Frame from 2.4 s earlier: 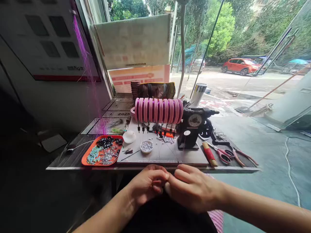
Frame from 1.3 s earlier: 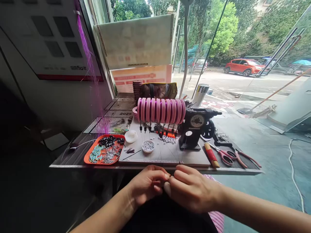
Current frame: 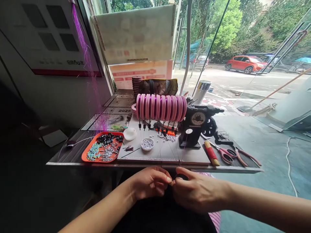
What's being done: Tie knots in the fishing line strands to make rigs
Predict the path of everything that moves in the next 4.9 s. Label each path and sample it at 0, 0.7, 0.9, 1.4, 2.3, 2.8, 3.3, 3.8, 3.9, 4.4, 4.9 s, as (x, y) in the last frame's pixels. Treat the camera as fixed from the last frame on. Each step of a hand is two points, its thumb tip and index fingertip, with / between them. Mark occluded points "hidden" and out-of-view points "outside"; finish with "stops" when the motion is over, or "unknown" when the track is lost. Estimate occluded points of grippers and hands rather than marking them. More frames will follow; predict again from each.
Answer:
fishing line rig strand: (173, 181) (159, 174) (162, 168) (165, 166) (168, 178) (161, 168) (164, 179) (164, 177) (161, 178) (162, 166) (166, 182)
left hand: (171, 183)/(169, 182) (164, 173)/(167, 180) (163, 172)/(169, 169) (164, 173)/(169, 172) (168, 179)/(166, 180) (161, 174)/(166, 171) (165, 182)/(164, 183) (167, 179)/(167, 183) (163, 176)/(166, 182) (162, 177)/(166, 178) (165, 183)/(163, 184)
right hand: (180, 195)/(179, 198) (165, 178)/(167, 184) (161, 164)/(165, 167) (162, 159)/(170, 162) (170, 194)/(164, 195) (160, 163)/(168, 168) (168, 193)/(164, 194) (165, 190)/(171, 203) (163, 181)/(167, 189) (157, 163)/(165, 166) (169, 195)/(167, 194)

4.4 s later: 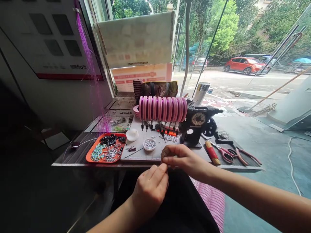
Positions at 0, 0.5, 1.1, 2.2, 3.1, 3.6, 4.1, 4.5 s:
fishing line rig strand: (165, 164) (169, 180) (168, 178) (161, 169) hidden hidden (165, 171) (169, 182)
left hand: (165, 175)/(169, 176) (169, 181)/(166, 182) (169, 179)/(167, 179) (165, 169)/(164, 178) unknown
right hand: (161, 161)/(168, 164) (172, 192)/(171, 191) (173, 191)/(173, 201) (160, 165)/(167, 169) (157, 180)/(156, 178) unknown

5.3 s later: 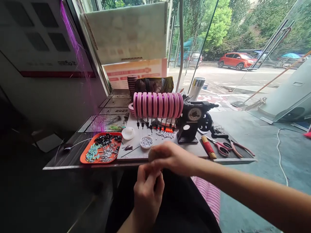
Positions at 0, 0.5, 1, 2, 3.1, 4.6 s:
fishing line rig strand: (155, 168) (152, 160) (170, 175) (179, 180) (181, 180) (176, 182)
left hand: (158, 174)/(163, 173) (155, 171)/(162, 173) (170, 179)/(167, 179) (178, 181)/(178, 186) (183, 183)/(180, 187) (177, 189)/(178, 185)
right hand: (152, 168)/(156, 170) (138, 165)/(139, 165) (175, 165)/(170, 168) (186, 191)/(189, 202) (188, 182)/(178, 184) (179, 180)/(181, 186)

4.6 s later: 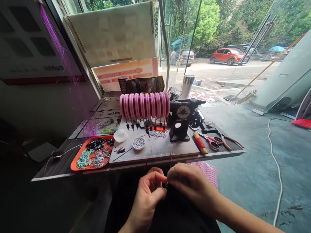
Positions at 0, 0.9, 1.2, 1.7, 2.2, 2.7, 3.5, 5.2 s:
thin metal needle: (123, 155) (123, 155) (123, 155) (123, 155) (123, 155) (123, 155) (147, 178) hidden
fishing line rig strand: (166, 183) (166, 181) (165, 181) (169, 180) (169, 175) (157, 170) (134, 178) hidden
left hand: (167, 190)/(168, 185) (170, 181)/(165, 179) (169, 182)/(165, 178) (172, 181)/(169, 184) (171, 172)/(169, 180) (158, 172)/(153, 180) (131, 173)/(134, 174) unknown
right hand: (169, 180)/(171, 186) (167, 187)/(165, 190) (166, 189)/(162, 192) (181, 165)/(185, 173) (178, 164)/(181, 172) (165, 168)/(169, 176) (155, 168)/(152, 174) (215, 140)/(217, 142)

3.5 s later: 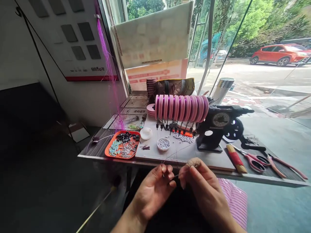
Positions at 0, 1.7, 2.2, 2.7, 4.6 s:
pink-handled pliers: (279, 165) hidden hidden (175, 195) hidden
fishing line rig strand: (165, 173) hidden (155, 195) (155, 197) hidden
right hand: (187, 170)/(184, 175) (262, 156)/(263, 159) unknown

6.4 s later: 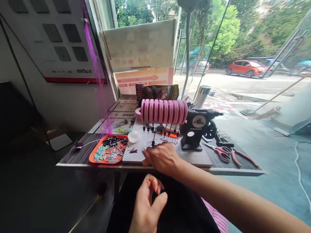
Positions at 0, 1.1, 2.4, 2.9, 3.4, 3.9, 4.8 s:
pink-handled scissors: (221, 151) (221, 151) (221, 151) (222, 154) (183, 209) (164, 203) (166, 204)
red and yellow thread spool: (147, 162) (215, 159) stops
thin metal needle: hidden (146, 220) (143, 206) (144, 201) (144, 213) (141, 211) (140, 209)
fishing line rig strand: (158, 184) (145, 198) (146, 196) (146, 192) (145, 195) stops
left hand: (162, 191)/(155, 193) (151, 197)/(154, 200) (147, 194)/(146, 199) (149, 190)/(147, 195) (146, 193)/(145, 200) (145, 195)/(144, 201) (144, 193)/(144, 201)
right hand: (144, 155)/(152, 157) (148, 194)/(149, 200) (232, 154)/(232, 151) (227, 155)/(225, 154) (196, 224)/(191, 207) (178, 211)/(175, 203) (172, 211)/(180, 208)

